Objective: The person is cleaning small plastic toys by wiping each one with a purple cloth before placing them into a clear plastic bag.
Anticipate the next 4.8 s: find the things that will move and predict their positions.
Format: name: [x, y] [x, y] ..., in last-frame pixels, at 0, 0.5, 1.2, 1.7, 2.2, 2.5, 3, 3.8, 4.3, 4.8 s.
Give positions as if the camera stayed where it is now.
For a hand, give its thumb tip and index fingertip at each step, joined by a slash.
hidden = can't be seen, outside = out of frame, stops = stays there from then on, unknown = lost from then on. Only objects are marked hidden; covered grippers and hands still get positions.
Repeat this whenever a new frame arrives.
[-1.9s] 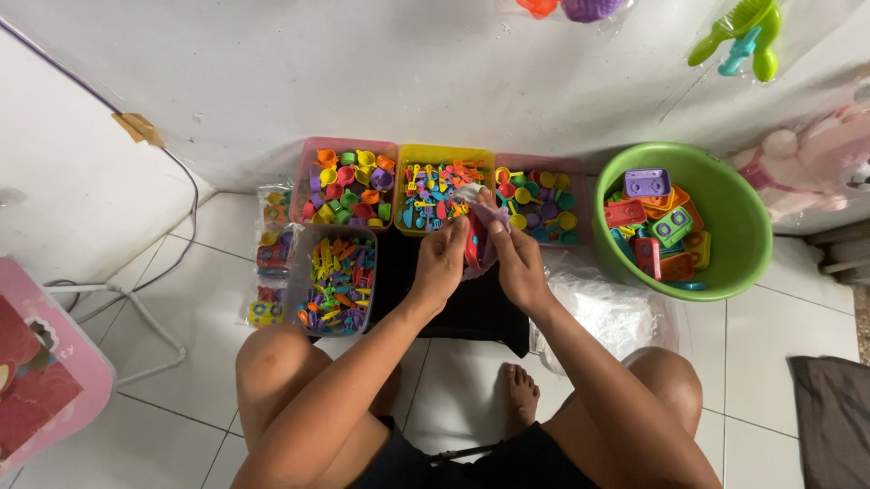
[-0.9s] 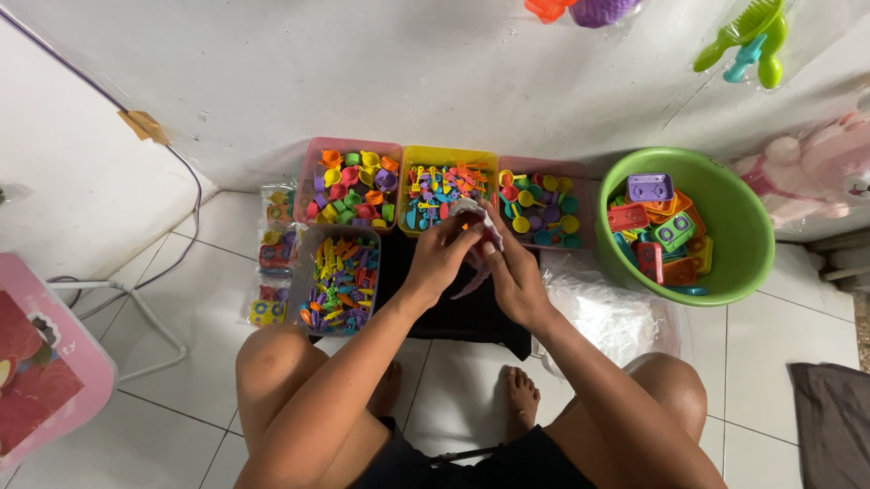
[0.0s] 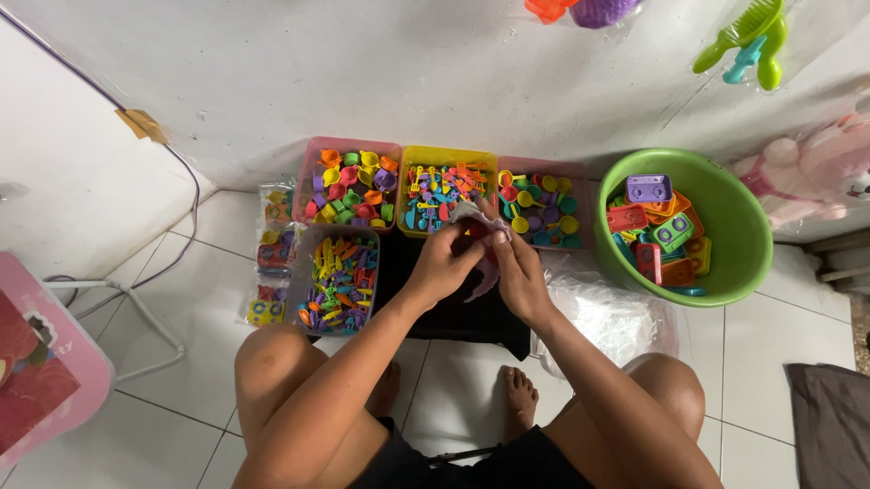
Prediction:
red toy stove: [477, 236] [473, 234] [466, 231] [456, 227] [449, 220] [443, 228] [433, 232] [434, 222] [452, 217] [446, 216]
purple and white cloth: [484, 242] [473, 233] [478, 228] [470, 229] [468, 218] [467, 216] [457, 220] [457, 226] [480, 239] [474, 223]
left hand: [492, 241]/[491, 236] [468, 215]/[480, 237] [491, 228]/[486, 228] [462, 202]/[468, 207] [442, 196]/[447, 203] [428, 203]/[443, 202] [431, 198]/[444, 201] [422, 199]/[441, 194] [472, 217]/[462, 184] [467, 216]/[456, 178]
right hand: [494, 230]/[473, 209] [479, 245]/[473, 203] [497, 236]/[480, 200] [484, 248]/[465, 208] [489, 253]/[462, 218] [484, 254]/[455, 221] [461, 262]/[440, 231] [462, 255]/[444, 224] [500, 227]/[476, 207] [486, 235]/[467, 209]

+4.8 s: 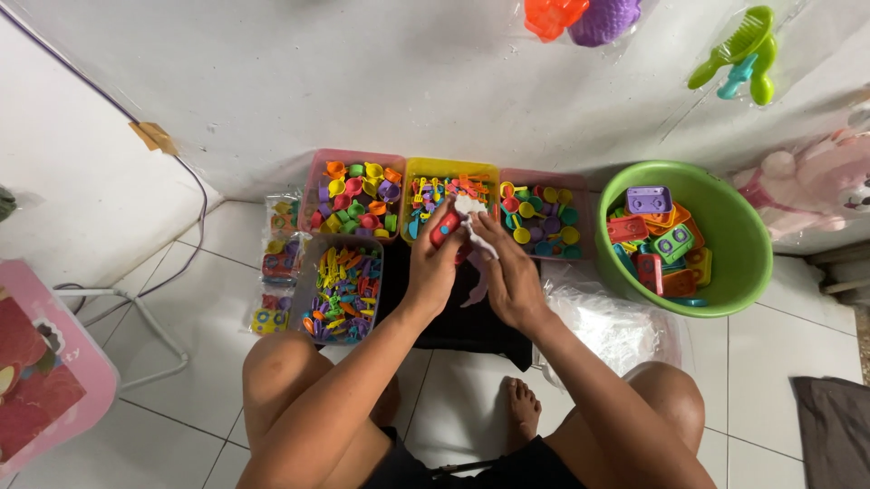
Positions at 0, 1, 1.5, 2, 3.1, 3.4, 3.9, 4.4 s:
red toy stove: [449, 231] [433, 233] [454, 233] [446, 230] [483, 252] [484, 252] [468, 249] [466, 256]
purple and white cloth: [476, 238] [454, 241] [476, 233] [468, 238] [494, 252] [494, 251] [477, 246] [477, 242]
left hand: [469, 231]/[458, 194] [409, 205]/[438, 201] [446, 207]/[474, 197] [434, 193]/[459, 186] [487, 243]/[493, 217] [489, 238]/[492, 212] [470, 236]/[480, 213] [463, 213]/[490, 235]
right hand: [487, 249]/[468, 224] [459, 273]/[446, 233] [477, 261]/[460, 222] [468, 273]/[452, 233] [487, 253]/[495, 212] [489, 252]/[499, 211] [473, 268]/[466, 236] [476, 257]/[463, 222]

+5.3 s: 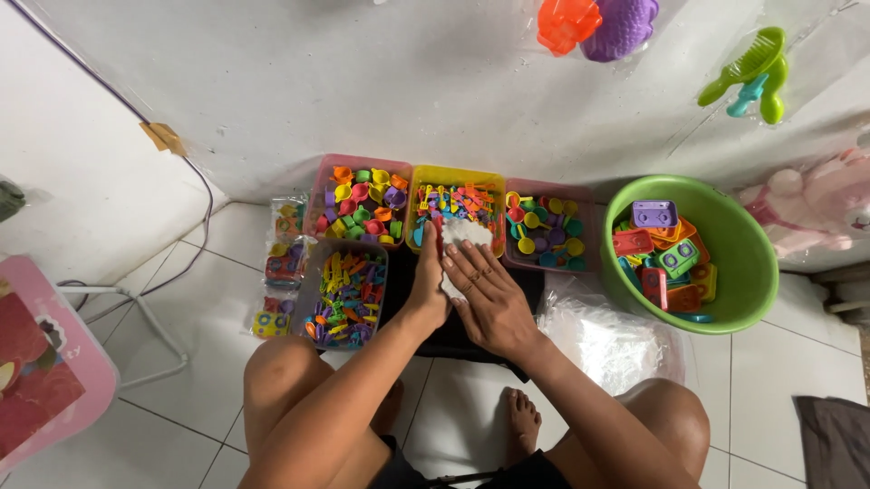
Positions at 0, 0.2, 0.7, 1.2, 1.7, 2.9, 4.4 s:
red toy stove: [440, 242] [438, 240] [450, 250] [460, 270] [457, 275] [484, 267] hidden
purple and white cloth: [462, 246] [463, 247] [507, 277] [472, 285] [470, 263] [515, 285] [514, 283]
left hand: [425, 213]/[455, 220] [420, 213]/[451, 222] [437, 214]/[449, 229] [460, 230]/[467, 254] [442, 221]/[463, 235] [486, 250]/[486, 238] [488, 281]/[503, 269]
right hand: [451, 292]/[440, 257] [454, 293]/[442, 259] [555, 234]/[545, 260] [479, 265]/[463, 238] [470, 279]/[453, 247] [537, 260]/[520, 289] [548, 239]/[531, 244]

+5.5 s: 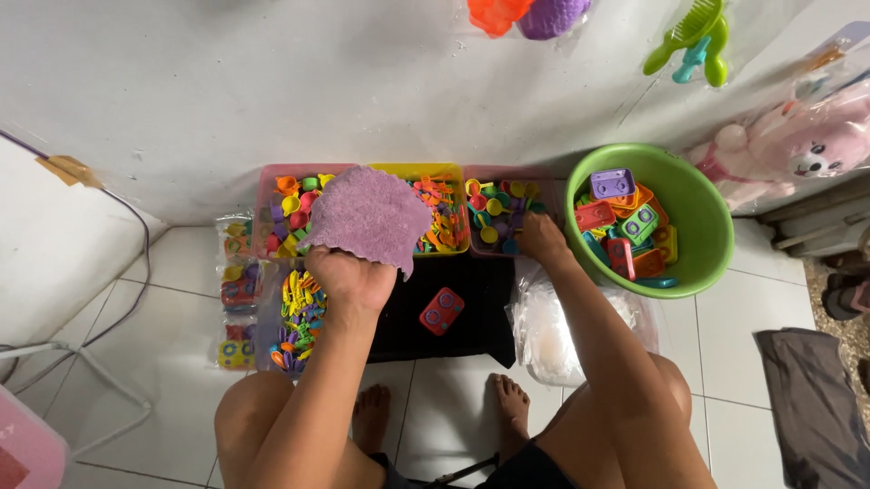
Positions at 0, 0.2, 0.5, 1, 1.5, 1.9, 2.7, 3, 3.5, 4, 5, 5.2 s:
purple and white cloth: [370, 217] [372, 219] [388, 225] [381, 229] [449, 245] [447, 255] [436, 243] [443, 263] [446, 271] [441, 255] [426, 250] [426, 243]
teal toy frying pan: hidden hidden hidden [487, 209] [470, 222] [454, 235] [448, 236] hidden hidden hidden hidden hidden
left hand: [320, 220]/[343, 196] [318, 223]/[342, 196] [330, 223]/[354, 202] [341, 212]/[366, 198] [446, 234]/[437, 239] [432, 226]/[428, 233] [434, 236]/[434, 227] [438, 247]/[442, 247] [441, 261]/[439, 269] [436, 247]/[444, 233] [415, 232]/[419, 236] [410, 232]/[419, 230]
right hand: [524, 234]/[530, 237] [526, 236]/[530, 237] [526, 236]/[533, 231] [493, 202]/[502, 213] [456, 245]/[462, 237] [465, 231]/[467, 233] [460, 242]/[455, 256] [465, 251]/[457, 250] [469, 252]/[458, 249] [467, 245]/[459, 239] [491, 316]/[475, 318] [477, 374]/[463, 382]

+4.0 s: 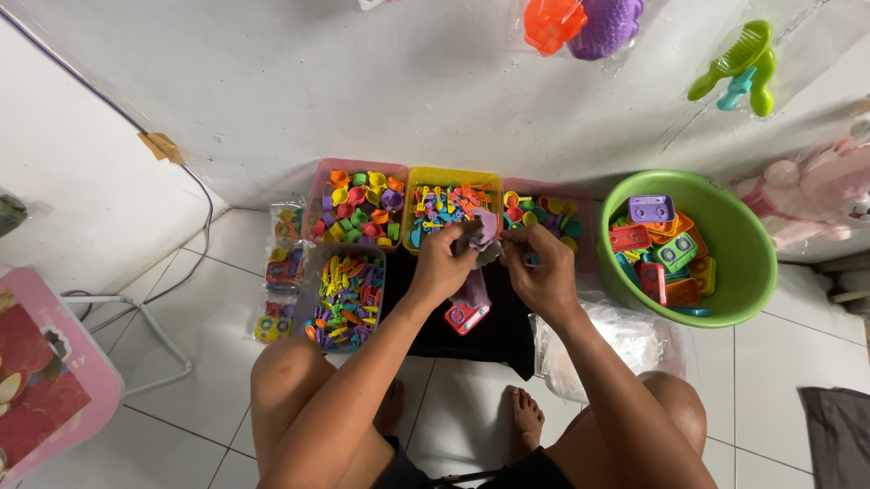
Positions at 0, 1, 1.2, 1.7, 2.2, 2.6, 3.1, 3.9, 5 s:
purple and white cloth: [480, 251] [467, 245] [466, 240] [474, 244] [471, 243] [470, 222] [487, 231] [483, 228] [496, 240]
teal toy frying pan: hidden hidden hidden [483, 240] [487, 244] hidden hidden hidden [495, 223]
left hand: [475, 243]/[485, 231] [458, 227]/[461, 232] [453, 227]/[461, 227] [461, 233]/[465, 219] [462, 229]/[466, 230] [469, 224]/[469, 218] [481, 231]/[486, 229] [485, 228]/[491, 233] [503, 237]/[504, 254]
right hand: [506, 243]/[500, 236] [526, 295]/[511, 295] [510, 340]/[497, 344] outside [502, 250]/[498, 247] [489, 252]/[489, 241] [510, 246]/[507, 244] [497, 257]/[495, 250] [498, 256]/[501, 259]

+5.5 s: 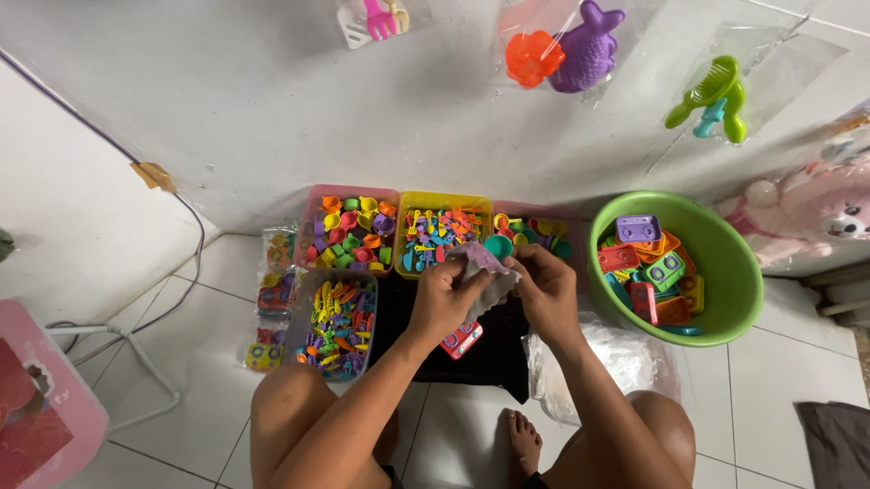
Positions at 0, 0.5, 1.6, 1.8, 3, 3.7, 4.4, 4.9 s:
purple and white cloth: [484, 277] [477, 266] [464, 254] [464, 254] [471, 283] [453, 261] [476, 259] [441, 253]
teal toy frying pan: [498, 247] [494, 257] [491, 250] [490, 256] [483, 266] [474, 268] [464, 256] [471, 265]
left hand: [500, 271]/[477, 298] [492, 261]/[508, 282] [442, 258]/[469, 246] [444, 256]/[467, 243] [481, 272]/[486, 279] [475, 260]/[466, 285] [470, 261]/[464, 264] [467, 252]/[452, 280]
right hand: [507, 262]/[504, 261] [498, 264]/[502, 253] [503, 263]/[504, 244] [502, 262]/[503, 251] [499, 267]/[496, 261] [488, 275]/[488, 274] [474, 282]/[472, 277] [482, 284]/[480, 282]

